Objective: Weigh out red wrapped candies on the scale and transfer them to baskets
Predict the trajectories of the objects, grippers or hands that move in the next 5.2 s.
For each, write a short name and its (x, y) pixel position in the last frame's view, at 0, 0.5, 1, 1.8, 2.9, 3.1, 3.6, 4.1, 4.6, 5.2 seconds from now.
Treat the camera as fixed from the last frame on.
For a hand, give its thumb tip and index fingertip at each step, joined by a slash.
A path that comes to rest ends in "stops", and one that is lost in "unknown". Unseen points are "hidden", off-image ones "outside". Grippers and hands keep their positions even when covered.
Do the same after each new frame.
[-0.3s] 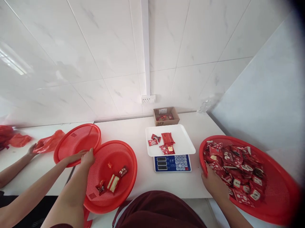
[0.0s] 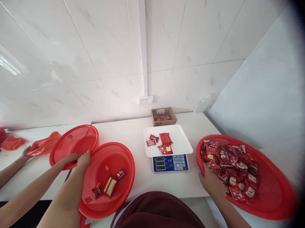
red plastic basket: (107, 180) (102, 183) (76, 177) (75, 167) stops
red plastic basket: (74, 146) (87, 139) (118, 135) (124, 148) (120, 140) stops
red candy packet with white print: (151, 142) (151, 142) (151, 142) (151, 142) (147, 138) (140, 138) (124, 137) stops
small red and black candy: (154, 138) (154, 138) (154, 138) (154, 138) (154, 138) (154, 138) (153, 139) (121, 143) stops
red candy packet with white dots: (162, 149) (162, 149) (162, 149) (162, 149) (162, 149) (162, 149) (162, 149) (162, 150) (132, 140) (132, 140)
red candy packet with cream label: (168, 149) (168, 149) (168, 149) (168, 149) (168, 149) (168, 149) (168, 149) hidden hidden (154, 143)
left hand: (91, 158)/(92, 152) (92, 153)/(96, 147) (97, 147)/(103, 142) (111, 144)/(108, 139) (145, 142)/(148, 139) (141, 137)/(141, 132) (151, 142)/(155, 140) (135, 156)/(136, 150) stops
right hand: (202, 171)/(203, 163) (202, 171)/(203, 163) (202, 171)/(203, 162) (202, 171)/(203, 162) (203, 172)/(203, 164) (203, 171)/(203, 164) (202, 172)/(203, 164) (168, 155)/(163, 150) (152, 140)/(153, 134) (154, 140)/(155, 136)

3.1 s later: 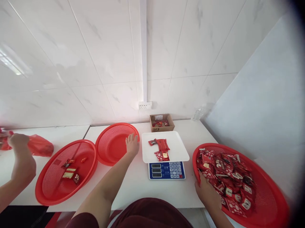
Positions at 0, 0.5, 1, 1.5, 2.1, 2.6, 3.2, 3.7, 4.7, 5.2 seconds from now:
red candy packet with white print: (138, 143) (122, 141) stops
small red and black candy: (152, 142) (150, 144) (118, 148) stops
large plain red candy packet: (163, 144) (163, 144) (163, 144) (163, 144) (163, 144) (164, 146) (130, 140) stops
red candy packet with white dots: (159, 155) (159, 155) (159, 156) (129, 144) stops
red candy packet with cream label: (165, 155) (165, 155) hidden hidden (151, 149) (119, 154) stops
left hand: (138, 142)/(138, 136) (149, 148)/(153, 145) (132, 161)/(133, 155) (130, 161)/(132, 155) (131, 161)/(132, 154) (131, 161)/(132, 154) (131, 159)/(132, 153) (133, 156)/(132, 150) (170, 171)/(167, 158) (172, 174)/(171, 161)
right hand: (199, 179)/(199, 172) (198, 180)/(199, 172) (165, 161)/(160, 156) (150, 145)/(150, 139) (151, 145)/(152, 141) (163, 151)/(162, 147) (158, 146)/(158, 140) unknown

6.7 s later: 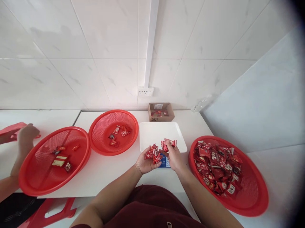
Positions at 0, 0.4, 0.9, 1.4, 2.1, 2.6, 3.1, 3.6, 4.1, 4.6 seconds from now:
handful of red wrapped candies: (154, 154) (155, 156) (149, 163) (154, 175) (158, 177) (157, 176) (154, 167) (152, 166) (155, 163) (154, 162)
red and white striped candy packet: (170, 144) (177, 135) (169, 138) (163, 137) stops
small orange candy: hidden hidden hidden hidden hidden (154, 165) (154, 153) (155, 144) stops
red candy packet with white label: hidden hidden hidden hidden hidden hidden (157, 160) (171, 150) (175, 145) (175, 145)
left hand: (151, 146)/(158, 149) (151, 148)/(158, 149) (146, 154)/(153, 157) (153, 162)/(161, 174) (157, 164)/(163, 174) (158, 165)/(163, 174) (153, 158)/(158, 164) (152, 157)/(157, 159) (154, 157)/(157, 155) (152, 155)/(154, 153)
right hand: (167, 140)/(165, 139) (177, 130)/(174, 130) (165, 136)/(165, 136) (155, 163)/(150, 164) (156, 168)/(155, 164) (158, 167)/(157, 164) (158, 159)/(155, 152) (170, 150)/(170, 146) (160, 164)/(157, 156) (165, 166)/(163, 164)

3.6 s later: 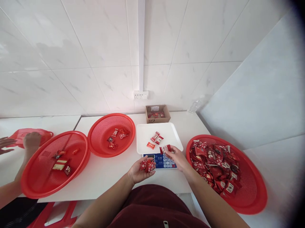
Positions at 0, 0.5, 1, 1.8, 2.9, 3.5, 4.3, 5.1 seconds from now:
handful of red wrapped candies: (148, 165) (150, 162) (149, 162) (145, 164) (147, 169) (138, 169) (150, 177) hidden
red candy packet with white label: (165, 149) (169, 144) (169, 144) (172, 142) (167, 140) stops
red candy packet with white dots: hidden hidden (157, 166) (159, 143) stops
red candy packet with gold print: hidden hidden hidden hidden (196, 153) (162, 149) stops
left hand: (148, 157)/(152, 159) (150, 157)/(152, 155) (148, 155)/(149, 153) (146, 158)/(150, 155) (150, 160)/(152, 159) (140, 162)/(143, 161) (153, 171)/(151, 164) (156, 144)/(153, 135)
right hand: (165, 150)/(165, 147) (154, 163)/(152, 156) (160, 165)/(159, 163) (174, 145)/(172, 140) (196, 155)/(196, 154) (165, 145)/(165, 140) (149, 176)/(151, 181) (159, 173)/(162, 176)

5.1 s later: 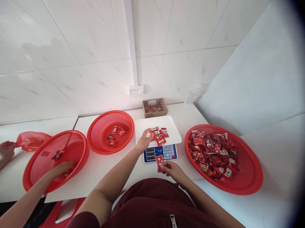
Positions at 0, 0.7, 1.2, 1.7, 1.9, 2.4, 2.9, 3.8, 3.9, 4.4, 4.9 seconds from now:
red plastic basket: (56, 162) (56, 162) (56, 162) (56, 162) (55, 162) (72, 135) (104, 124) (110, 124) stops
red plastic basket: (111, 132) (111, 132) (111, 132) (112, 136) (113, 143) (109, 159) (68, 178) (65, 174) stops
small orange candy: (148, 139) (148, 139) (148, 139) (148, 139) (148, 139) (148, 139) (148, 139) (147, 138) (147, 138) (119, 126) (113, 129)
red candy packet with white dots: (160, 164) (196, 148) stops
left hand: (154, 138)/(151, 130) (128, 152)/(126, 144) (114, 144)/(108, 139) (98, 148)/(82, 146) (95, 147)/(85, 146) (92, 144)/(90, 138) (87, 145)/(98, 141) (148, 140)/(149, 133) (151, 140)/(154, 135) (127, 125)/(126, 121) (166, 143)/(163, 132)
right hand: (159, 165)/(162, 168) (193, 150)/(194, 152) stops

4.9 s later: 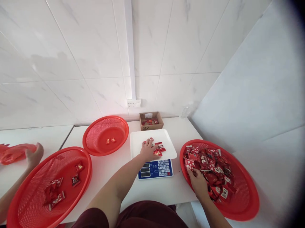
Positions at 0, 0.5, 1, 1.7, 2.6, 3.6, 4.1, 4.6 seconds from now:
red candy packet with white label: (161, 147) (161, 147) (161, 147) (164, 146) hidden (120, 135) stops
red candy packet with white dots: (152, 152) (152, 152) (152, 152) (159, 148) hidden (113, 146) stops
red candy packet with gold print: (157, 153) (133, 143) (111, 134) stops
red candy packet with white dots: (190, 165) (190, 164) (189, 164) (190, 164) (190, 163) (143, 148) stops
left hand: (161, 158)/(159, 146) (151, 145)/(152, 142) (118, 133)/(114, 128) (165, 155)/(165, 144) (122, 141)/(118, 137) (144, 164)/(144, 159) (144, 166)/(144, 163) (144, 167)/(146, 163)
right hand: (188, 167)/(189, 170) (188, 167)/(189, 170) (188, 167)/(189, 170) (188, 167)/(189, 170) (189, 167)/(190, 170) (189, 176)/(200, 170) (197, 171)/(195, 171) (205, 169)/(205, 168)

